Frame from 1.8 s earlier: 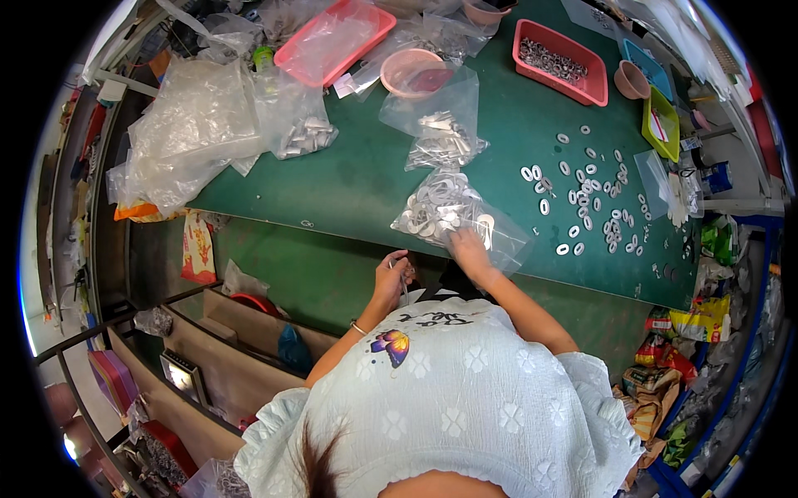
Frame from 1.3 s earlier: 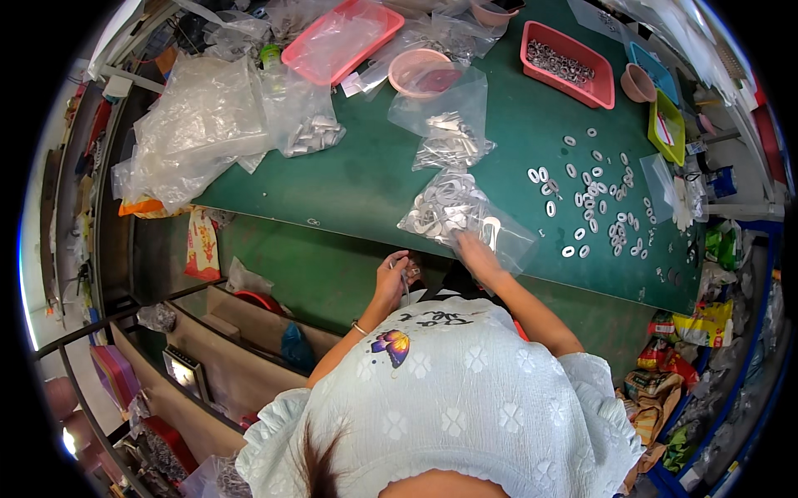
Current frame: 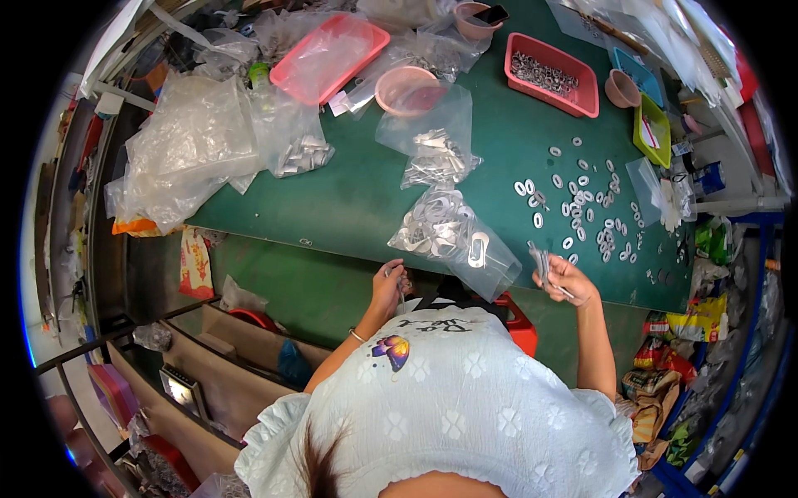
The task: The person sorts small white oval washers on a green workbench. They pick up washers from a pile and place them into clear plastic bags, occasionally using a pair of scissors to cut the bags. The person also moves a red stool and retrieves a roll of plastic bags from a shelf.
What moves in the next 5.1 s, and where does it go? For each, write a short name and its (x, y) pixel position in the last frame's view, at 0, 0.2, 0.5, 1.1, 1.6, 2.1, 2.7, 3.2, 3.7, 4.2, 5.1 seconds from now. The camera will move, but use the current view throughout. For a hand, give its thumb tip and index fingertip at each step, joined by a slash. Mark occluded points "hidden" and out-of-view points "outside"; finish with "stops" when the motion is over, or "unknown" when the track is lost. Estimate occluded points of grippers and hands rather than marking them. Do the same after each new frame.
clear bag of white oval metal parts: (449, 234) (449, 234) (449, 234) (449, 234) (449, 234) (454, 234) (448, 227) (445, 240) (422, 227) (434, 246) (433, 244)
bunch of metal strips: (544, 268) (511, 190) (437, 89) hidden hidden hidden hidden hidden hidden hidden hidden
bunch of white oval metal parts: (400, 284) (398, 284) (395, 289) (399, 291) (424, 258) (425, 263) (463, 284) hidden hidden hidden hidden
left hand: (401, 266)/(402, 260) (399, 265)/(399, 260) (390, 271)/(390, 266) (388, 267)/(392, 262) (411, 235)/(436, 228) (439, 240)/(445, 239) (477, 266)/(471, 248) (443, 234)/(441, 216) (380, 229)/(383, 224) (393, 232)/(393, 227) (416, 240)/(417, 232)
right hand: (548, 273)/(533, 259) (523, 205)/(518, 201) (454, 90)/(450, 86) (449, 111)/(435, 103) (522, 295)/(526, 262) (510, 257)/(513, 260) (497, 233)/(498, 242) (484, 240)/(487, 249) (472, 221)/(473, 234) (476, 231)/(477, 226) (437, 248)/(435, 240)

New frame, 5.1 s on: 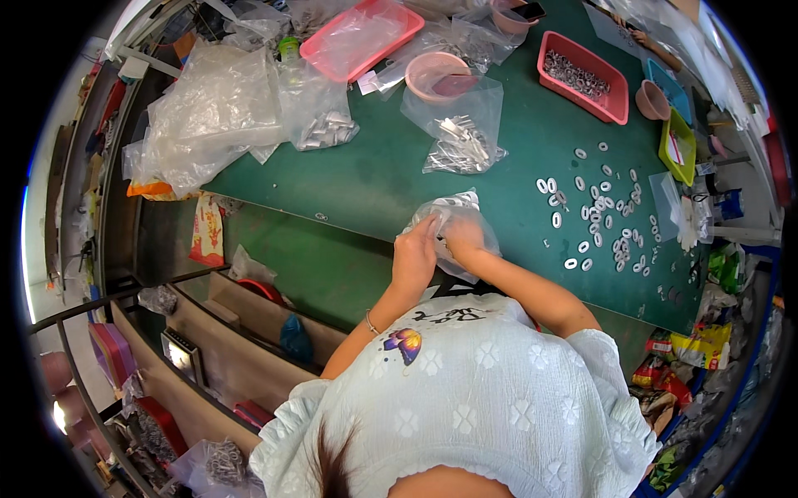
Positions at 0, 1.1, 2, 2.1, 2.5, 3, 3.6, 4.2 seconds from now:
clear bag of white oval metal parts: (449, 230) (465, 240) (462, 238) (464, 230) (422, 188) (412, 182) (422, 185) (351, 189)
left hand: (432, 224)/(434, 216) (439, 230)/(441, 220) (425, 214)/(426, 199) (429, 210)/(430, 194) (369, 153)/(367, 139) (404, 198)/(367, 179) (392, 174)/(402, 179) (303, 222)/(324, 209)
right hand: (453, 236)/(451, 228) (535, 173)/(535, 178) (505, 278)/(509, 264) (490, 271)/(496, 275) (459, 186)/(467, 207) (430, 140)/(435, 158) (443, 193)/(458, 167) (367, 152)/(363, 183)

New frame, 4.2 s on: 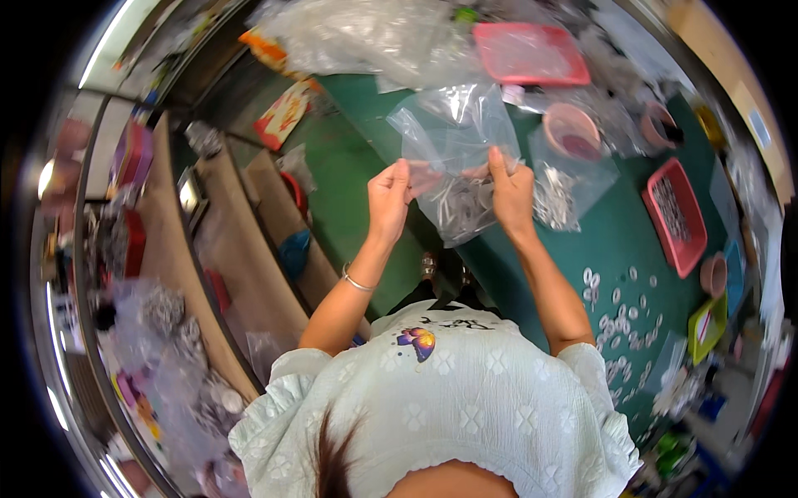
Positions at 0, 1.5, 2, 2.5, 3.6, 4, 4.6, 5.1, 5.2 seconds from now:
clear bag of white oval metal parts: (458, 168) (141, 281) (144, 275) stops
clear bag of metal strips: (564, 187) (564, 187) (564, 187) (564, 187) (564, 187) (564, 187) (557, 190) (500, 155) (460, 142)
left hand: (403, 163)/(425, 166) (157, 287)/(159, 283) (164, 276)/(166, 296) (169, 267)/(165, 281) (186, 269)/(180, 276) (220, 235)/(212, 233) (347, 159)/(343, 144) (431, 187)/(427, 152) (432, 188)/(423, 145)
right hand: (495, 151)/(471, 171) (118, 250)/(121, 261) (135, 276)/(137, 277) (154, 282)/(149, 275) (155, 255)/(153, 243) (284, 178)/(288, 155) (590, 184)/(591, 192) (542, 175)/(534, 180) (505, 165)/(500, 171)

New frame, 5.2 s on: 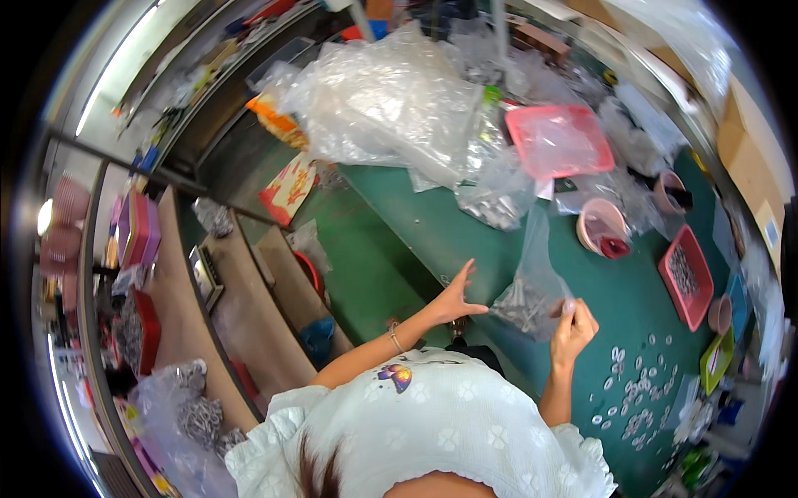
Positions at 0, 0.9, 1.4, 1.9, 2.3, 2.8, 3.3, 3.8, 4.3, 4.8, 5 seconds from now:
clear bag of metal strips: (532, 289) (122, 335) (152, 349) (143, 363) hidden hidden hidden hidden hidden hidden hidden
left hand: (487, 310)/(471, 261) (154, 323)/(152, 319) (161, 366)/(156, 367) (199, 388)/(193, 406) (339, 457)/(326, 455) (509, 413)/(514, 411) (548, 407)/(549, 402) (570, 392)/(574, 386) (575, 402)/(574, 402) (558, 441)/(559, 443) (557, 440)/(560, 440)
right hand: (569, 304)/(564, 310) (118, 253)/(128, 262) (128, 339)/(132, 343) (141, 358)/(130, 348) (343, 463)/(355, 460) (392, 407)/(389, 408) (432, 478)/(432, 476) (473, 461)/(464, 457) (509, 491)/(507, 488) outside outside

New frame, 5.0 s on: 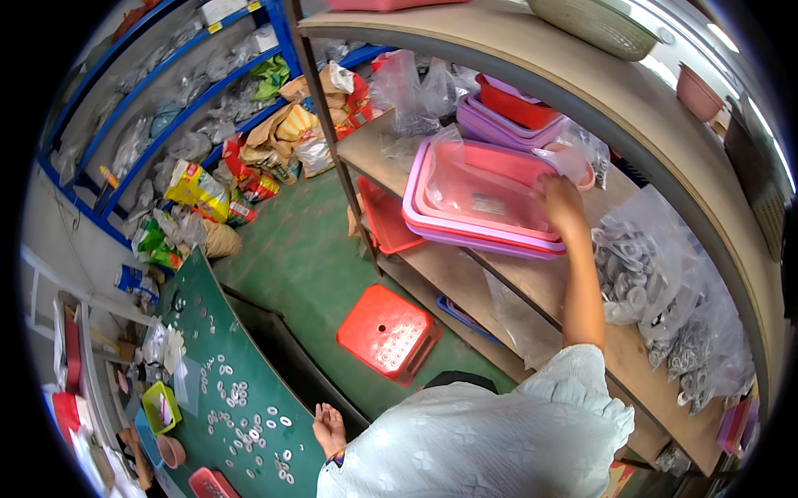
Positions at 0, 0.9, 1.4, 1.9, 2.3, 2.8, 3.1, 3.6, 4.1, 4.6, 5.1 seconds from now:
empty clear plastic bag: hidden hidden hidden hidden hidden hidden outside outside outside outside (128, 479)
left hand: (322, 411)/(318, 402) (337, 467)/(334, 451) outside outside outside outside outside (311, 487)/(308, 487) (302, 471)/(301, 471) (304, 471)/(303, 471) (312, 478)/(310, 477)
right hand: (534, 196)/(541, 183) (333, 428)/(332, 426) (336, 453)/(339, 444) (336, 453)/(337, 447) (320, 460)/(319, 455) (268, 473)/(260, 473) (166, 485)/(151, 483) unknown

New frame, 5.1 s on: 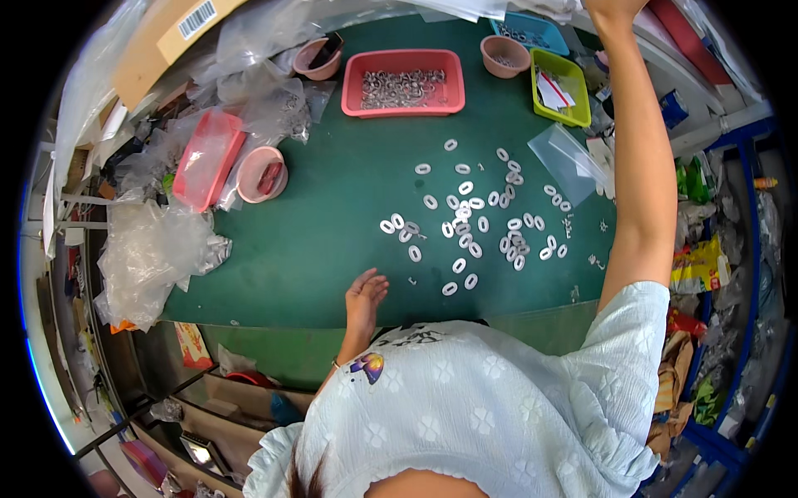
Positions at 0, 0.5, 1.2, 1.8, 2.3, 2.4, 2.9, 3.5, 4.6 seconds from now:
empty clear plastic bag: (527, 12) (608, 91) (439, 231) (348, 244) (332, 266) (338, 269) (268, 257) (345, 262) (353, 248)
left hand: (373, 281)/(376, 271) (380, 273)/(384, 264) (427, 285)/(438, 277) (315, 260)/(317, 256) (255, 269)/(274, 258) (266, 277)/(274, 263) (240, 279)/(238, 280) (316, 272)/(305, 282) (345, 279)/(342, 280)

